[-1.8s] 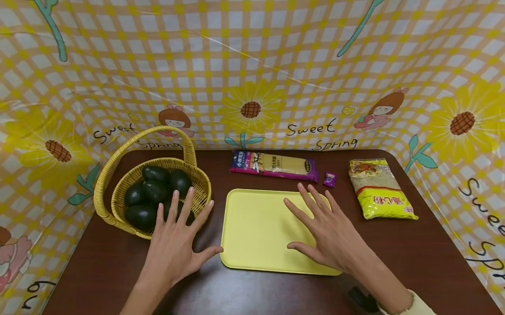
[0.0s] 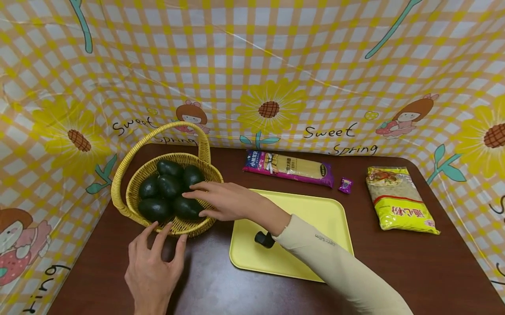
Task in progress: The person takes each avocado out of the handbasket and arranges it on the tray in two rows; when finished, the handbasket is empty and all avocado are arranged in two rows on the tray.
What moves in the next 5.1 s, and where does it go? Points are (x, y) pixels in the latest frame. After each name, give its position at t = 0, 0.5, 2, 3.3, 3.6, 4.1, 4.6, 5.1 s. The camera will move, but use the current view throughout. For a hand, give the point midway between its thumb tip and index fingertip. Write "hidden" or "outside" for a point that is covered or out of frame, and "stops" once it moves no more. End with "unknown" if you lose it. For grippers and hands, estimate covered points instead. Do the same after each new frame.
dark green avocado: (189, 208) (189, 208) (192, 203) (227, 193) (237, 195) (245, 200) (248, 201) (249, 201)
right hand: (206, 205) (201, 210) (203, 204) (239, 195) (249, 198) (258, 201) stops

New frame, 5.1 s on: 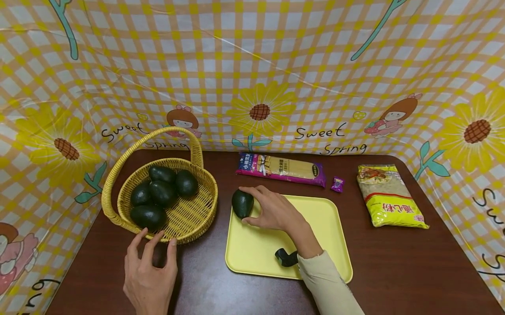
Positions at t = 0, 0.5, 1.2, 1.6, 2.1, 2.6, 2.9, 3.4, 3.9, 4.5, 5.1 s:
right hand: (255, 204) (255, 204) (251, 200) (241, 195) (226, 192) (210, 192) (206, 189) (200, 186) stops

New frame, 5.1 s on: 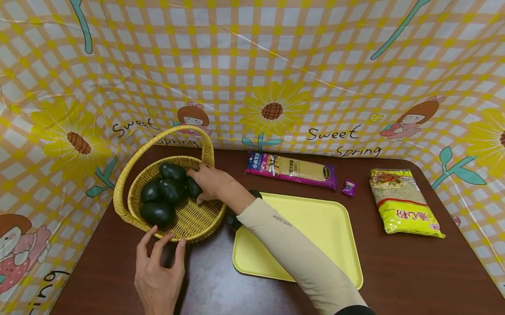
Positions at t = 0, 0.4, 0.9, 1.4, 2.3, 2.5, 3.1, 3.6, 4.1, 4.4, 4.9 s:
dark green avocado: (195, 187) (196, 188) (198, 187) (201, 188) (211, 190) (214, 191) (224, 192) (238, 194) (252, 195) (259, 196) (268, 198)
right hand: (206, 186) (207, 189) (209, 188) (211, 188) (220, 190) (223, 190) (233, 192) (248, 193) (262, 194) (270, 196) (278, 200)

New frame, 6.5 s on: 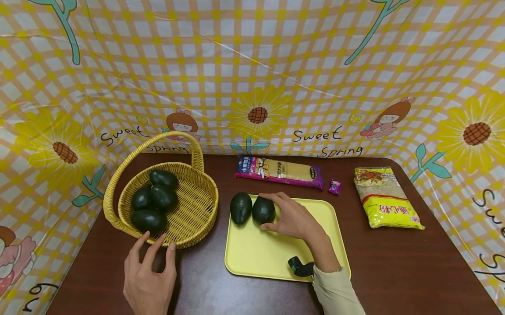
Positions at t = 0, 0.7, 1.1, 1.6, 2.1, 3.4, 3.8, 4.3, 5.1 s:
right hand: (274, 210) (273, 210) (271, 208) (259, 204) (235, 205) (181, 217) (170, 220) (163, 226) (168, 227)

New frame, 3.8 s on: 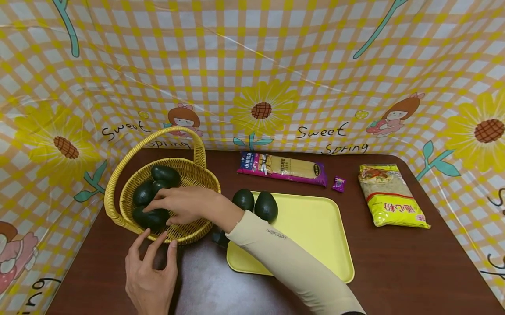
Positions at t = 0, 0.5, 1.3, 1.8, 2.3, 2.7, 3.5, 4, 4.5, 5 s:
dark green avocado: (150, 218) (150, 219) (156, 222) (160, 222) (167, 216) (173, 212) (185, 207) (199, 204) (219, 201) (240, 199)
right hand: (172, 217) (165, 223) (170, 224) (174, 224) (180, 218) (185, 214) (197, 211) (211, 208) (231, 204) (251, 202)

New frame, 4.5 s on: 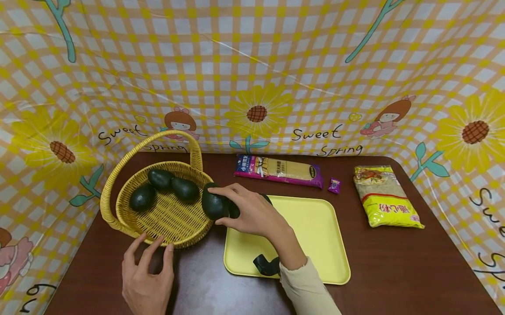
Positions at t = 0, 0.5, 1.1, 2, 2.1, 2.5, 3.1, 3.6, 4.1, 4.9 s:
dark green avocado: (215, 203) (236, 201) (259, 197) (283, 199) (284, 200) (286, 204) stops
right hand: (227, 206) (247, 203) (271, 201) (293, 201) (294, 201) (296, 206) (295, 207) (296, 205) (295, 203) (273, 194)

